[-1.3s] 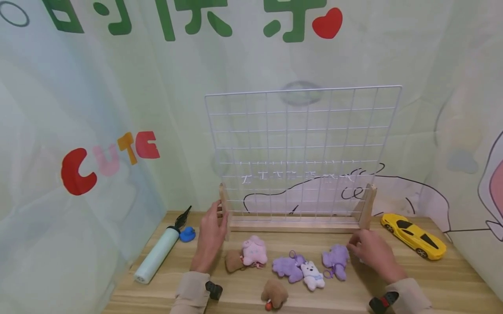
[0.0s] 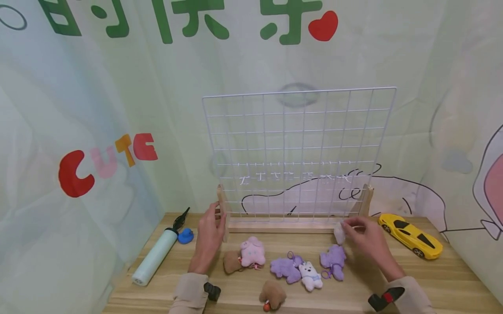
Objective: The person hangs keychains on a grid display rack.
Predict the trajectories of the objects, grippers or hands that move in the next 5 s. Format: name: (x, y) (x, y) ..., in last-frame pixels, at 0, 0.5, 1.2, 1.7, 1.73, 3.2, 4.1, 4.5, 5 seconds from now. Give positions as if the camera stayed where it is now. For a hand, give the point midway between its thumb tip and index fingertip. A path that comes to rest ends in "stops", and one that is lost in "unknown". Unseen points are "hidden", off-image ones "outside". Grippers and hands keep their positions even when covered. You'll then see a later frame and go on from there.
white plush bear keychain: (340, 233) (338, 219) (341, 204) (340, 203) (340, 203) (340, 195) stops
purple plush keychain: (333, 260) (333, 260) (333, 260) (333, 260) (333, 260) (333, 260) (329, 258) (331, 253) (328, 226)
right hand: (332, 222) (334, 206) (338, 192) (336, 189) (336, 189) (315, 267) (317, 271) (315, 247) (320, 215)

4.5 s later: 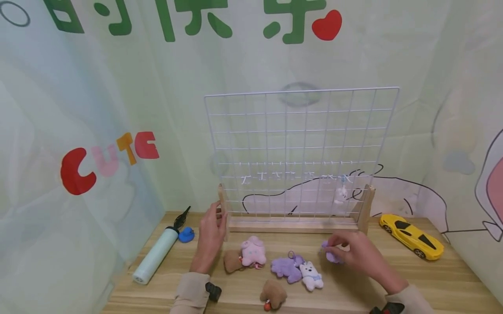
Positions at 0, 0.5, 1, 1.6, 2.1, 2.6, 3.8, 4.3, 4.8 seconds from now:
purple plush keychain: (332, 253) (330, 226) (329, 210) (329, 203) (328, 199) (323, 194) stops
white plush bear keychain with blue bow: (311, 277) (311, 277) (311, 277) (311, 277) (311, 277) (311, 277) (325, 285) (322, 276) (312, 239)
right hand: (316, 247) (321, 215) (326, 192) (327, 184) (326, 186) (324, 208) (301, 270) (297, 258) (302, 224)

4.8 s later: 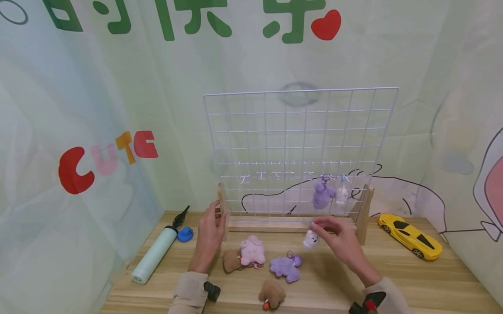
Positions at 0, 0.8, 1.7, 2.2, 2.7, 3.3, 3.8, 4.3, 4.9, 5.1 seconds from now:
white plush bear keychain with blue bow: (311, 238) (314, 204) (305, 197) (306, 191) stops
purple plush keychain: (286, 267) (286, 267) (286, 267) (286, 267) (286, 267) (286, 267) (289, 270) (293, 259) (301, 233) (300, 224)
right hand: (301, 223) (308, 187) (304, 181) (306, 191) (298, 226) (282, 251) (281, 255) (282, 236) (289, 214) (291, 205)

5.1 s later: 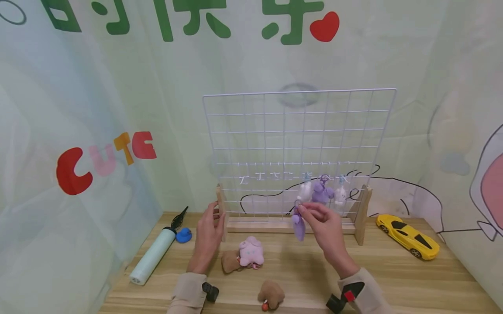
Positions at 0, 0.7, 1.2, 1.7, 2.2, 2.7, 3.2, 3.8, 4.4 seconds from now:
purple plush keychain: (299, 224) (291, 206) (288, 200) (288, 199) (288, 195) stops
brown plush keychain: (271, 294) (271, 294) (271, 294) (271, 294) (271, 294) (271, 294) (268, 290) (266, 287) (262, 274)
right hand: (290, 206) (284, 184) (283, 179) (284, 183) (282, 206) (266, 281) (262, 291) (267, 289) (270, 271)

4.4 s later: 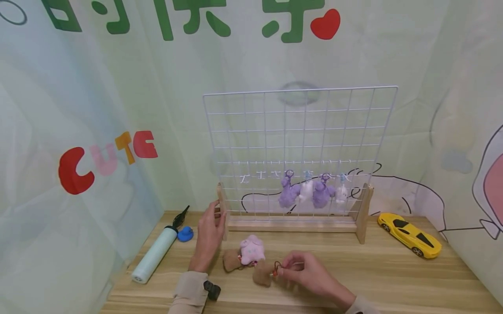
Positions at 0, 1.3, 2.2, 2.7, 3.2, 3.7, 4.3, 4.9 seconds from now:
brown plush keychain: (263, 273) (281, 224) (280, 199) (275, 197) (273, 195) stops
right hand: (271, 270) (273, 216) (274, 182) (272, 177) (274, 180) (311, 199) (357, 212) (351, 217)

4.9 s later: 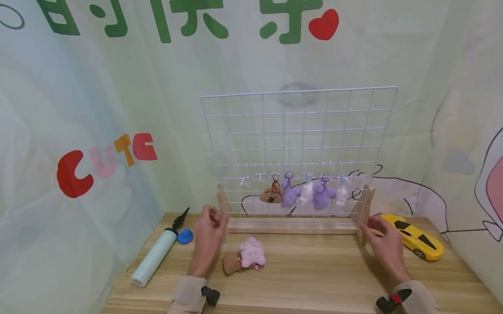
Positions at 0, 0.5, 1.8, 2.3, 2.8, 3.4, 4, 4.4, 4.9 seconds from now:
pink plush keychain: (252, 252) (252, 252) (256, 249) (268, 250) (267, 244) (265, 213) (264, 199) stops
left hand: (216, 213) (246, 258) (258, 266) (261, 248) (257, 224) (252, 196) (249, 182) (249, 183) (250, 186)

